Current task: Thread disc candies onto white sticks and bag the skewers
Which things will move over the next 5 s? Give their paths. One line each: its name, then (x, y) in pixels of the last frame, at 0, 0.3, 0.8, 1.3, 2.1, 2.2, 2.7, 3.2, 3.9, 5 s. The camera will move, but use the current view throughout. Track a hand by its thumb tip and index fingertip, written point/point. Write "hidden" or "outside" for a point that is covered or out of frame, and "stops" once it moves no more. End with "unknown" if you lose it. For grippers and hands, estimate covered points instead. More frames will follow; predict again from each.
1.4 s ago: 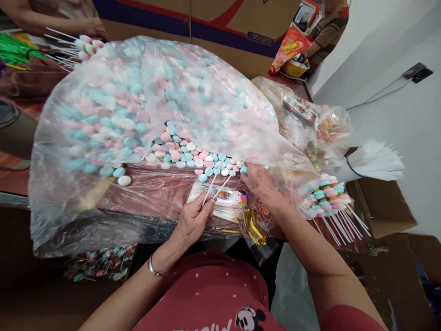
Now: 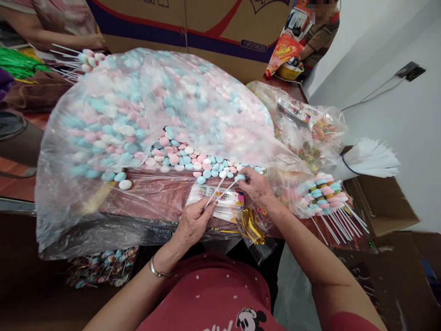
white skewer stick: (215, 191) (218, 193) (218, 192) (218, 191) (215, 192) (213, 193) (210, 191) (211, 190) (224, 192) (212, 189)
pair of blue disc candies: (240, 177) (246, 175) (245, 176) (238, 179) (220, 196) (221, 195) (220, 192) (220, 192) (228, 198) (221, 193)
yellow ring candy: hidden hidden hidden hidden hidden hidden hidden hidden (250, 183) (227, 187)
right hand: (240, 181)/(237, 177) (247, 177)/(247, 173) (244, 178)/(244, 171) (239, 183)/(234, 174) (222, 199)/(212, 187) (224, 198)/(217, 182) (260, 189)/(256, 189) (256, 186)/(251, 189) (249, 187)/(248, 178) (252, 170)/(247, 159)

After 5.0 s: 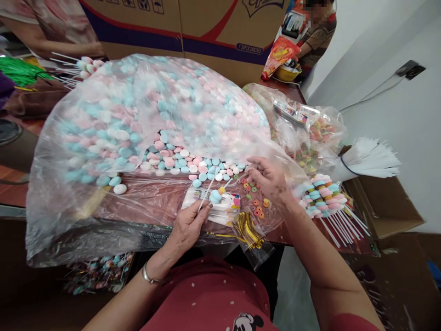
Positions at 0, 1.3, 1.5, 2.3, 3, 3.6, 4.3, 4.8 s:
white skewer stick: (207, 193) (199, 198) (201, 198) (203, 196) (206, 195) (200, 195) stops
left hand: (207, 208)/(210, 215) (212, 211)/(205, 206) (216, 211)/(207, 208) (210, 211)/(209, 211) (211, 209)/(211, 215) (207, 206)/(210, 210) (206, 206)/(210, 209) (207, 205)/(208, 213)
right hand: (246, 172)/(241, 162) (318, 188)/(317, 190) (317, 190)/(316, 193) (255, 179)/(246, 182) (239, 175)/(232, 171) (239, 171)/(229, 168) (239, 176)/(233, 175) (234, 175)/(228, 173)

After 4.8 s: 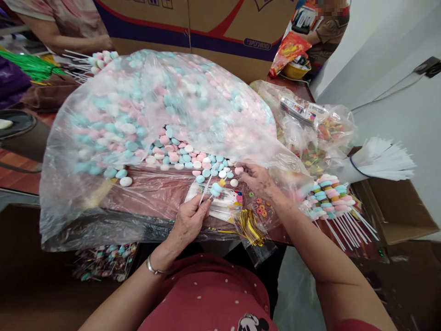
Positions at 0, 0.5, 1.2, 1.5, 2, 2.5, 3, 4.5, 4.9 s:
pink and white disc candy pair: (238, 171) (232, 182) (230, 175) (234, 178) (241, 172) (241, 173) (236, 174) (223, 183) (224, 183)
right hand: (238, 172)/(232, 170) (236, 181)/(229, 180) (234, 185)/(230, 185) (237, 181)/(232, 179) (240, 173)/(242, 168) (240, 173)/(241, 168) (236, 175)/(234, 171) (262, 188)/(259, 189) (256, 188)/(249, 187)

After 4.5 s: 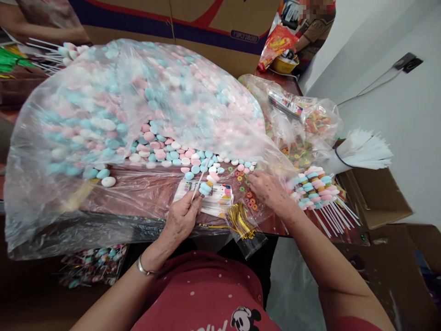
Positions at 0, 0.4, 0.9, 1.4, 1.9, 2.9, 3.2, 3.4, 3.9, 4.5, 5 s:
white skewer stick: (208, 185) (209, 185) (212, 186) (216, 189) (216, 194) (205, 183) stops
white skewer stick: (197, 188) (198, 187) (202, 188) (212, 186) (215, 188) (193, 185) stops
pair of blue disc candies: (205, 189) (206, 189) (209, 190) (213, 193) (213, 198) (202, 188) stops
yellow ring candy: (209, 184) (210, 183) (213, 185) (217, 188) (217, 194) (206, 183) stops
pink and white disc candy pair: (213, 178) (213, 178) (217, 180) (222, 183) (221, 190) (210, 177) stops
green ring candy: hidden hidden hidden (232, 175) (225, 186) (216, 170) stops
left hand: (201, 198)/(200, 207) (201, 198)/(199, 207) (202, 200)/(202, 208) (204, 201)/(209, 207) (206, 204)/(209, 211) (197, 198)/(197, 207) stops
right hand: (253, 181)/(250, 183) (246, 182)/(240, 181) (241, 182)/(237, 183) (234, 177)/(232, 172) (225, 192)/(223, 187) (224, 168)/(223, 168) (229, 165)/(226, 165) (229, 169)/(226, 170) (224, 164)/(221, 162) (226, 168)/(222, 165) (225, 163)/(224, 161)

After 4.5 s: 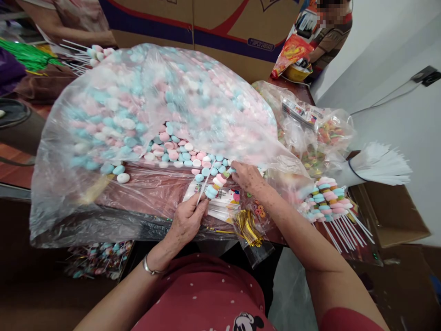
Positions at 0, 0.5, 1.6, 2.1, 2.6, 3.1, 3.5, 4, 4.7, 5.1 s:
white skewer stick: (215, 188) (217, 188) (219, 188) (218, 188) (220, 188) (227, 196) (277, 214) (330, 210) hidden hidden
white skewer stick: (203, 188) (205, 190) (212, 187) (211, 186) (205, 190) (208, 194) (221, 198) (217, 193) (212, 187) (201, 181)
pair of blue disc candies: (211, 192) (212, 192) (215, 193) (214, 193) (216, 193) (223, 201) (274, 216) hidden hidden hidden
yellow ring candy: (216, 187) (217, 187) (220, 187) (219, 188) (220, 189) (228, 195) hidden hidden hidden hidden
pink and white disc candy pair: (219, 181) (221, 181) (223, 183) (222, 184) (225, 182) (232, 188) (285, 206) hidden hidden hidden
green ring candy: (225, 175) (227, 175) (228, 178) (225, 180) (230, 178) (237, 184) (290, 201) hidden hidden hidden
blue and white disc candy pair: hidden (237, 167) (232, 173) (228, 176) (234, 174) (242, 180) (297, 196) hidden hidden hidden
left hand: (206, 201)/(207, 207) (207, 201)/(207, 210) (211, 201)/(207, 212) (209, 201)/(209, 209) (211, 201)/(210, 209) (218, 207)/(213, 218) (229, 216)/(225, 210) unknown
right hand: (235, 173)/(231, 170) (235, 168)/(234, 166) (233, 177)/(229, 171) (231, 181)/(223, 174) (229, 190)/(240, 160) (224, 198)/(230, 177) (279, 211)/(284, 194) (324, 210)/(324, 202) (312, 215)/(309, 203) (260, 182)/(253, 181)

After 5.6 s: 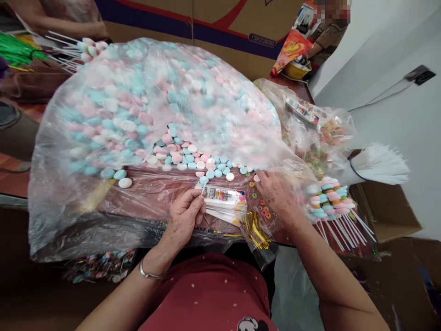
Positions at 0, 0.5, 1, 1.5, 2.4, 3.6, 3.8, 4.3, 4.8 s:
white skewer stick: (203, 188) (202, 188) (207, 185) (213, 182) (216, 186) (224, 191) stops
blue and white disc candy pair: hidden hidden hidden (238, 171) (228, 178) (238, 177) (237, 179) (230, 180) (235, 175)
left hand: (205, 196)/(204, 196) (204, 194)/(205, 194) (209, 196)/(207, 201) (206, 198)/(208, 205) (208, 201)/(211, 206) (214, 204)/(216, 208) (214, 204)/(216, 209) stops
right hand: (259, 181)/(256, 179) (233, 178)/(229, 178) (231, 171)/(224, 166) (237, 174)/(229, 167) (232, 182)/(226, 183) (237, 180)/(238, 174) (237, 181)/(234, 176) (232, 183)/(226, 176) (237, 173)/(234, 167)

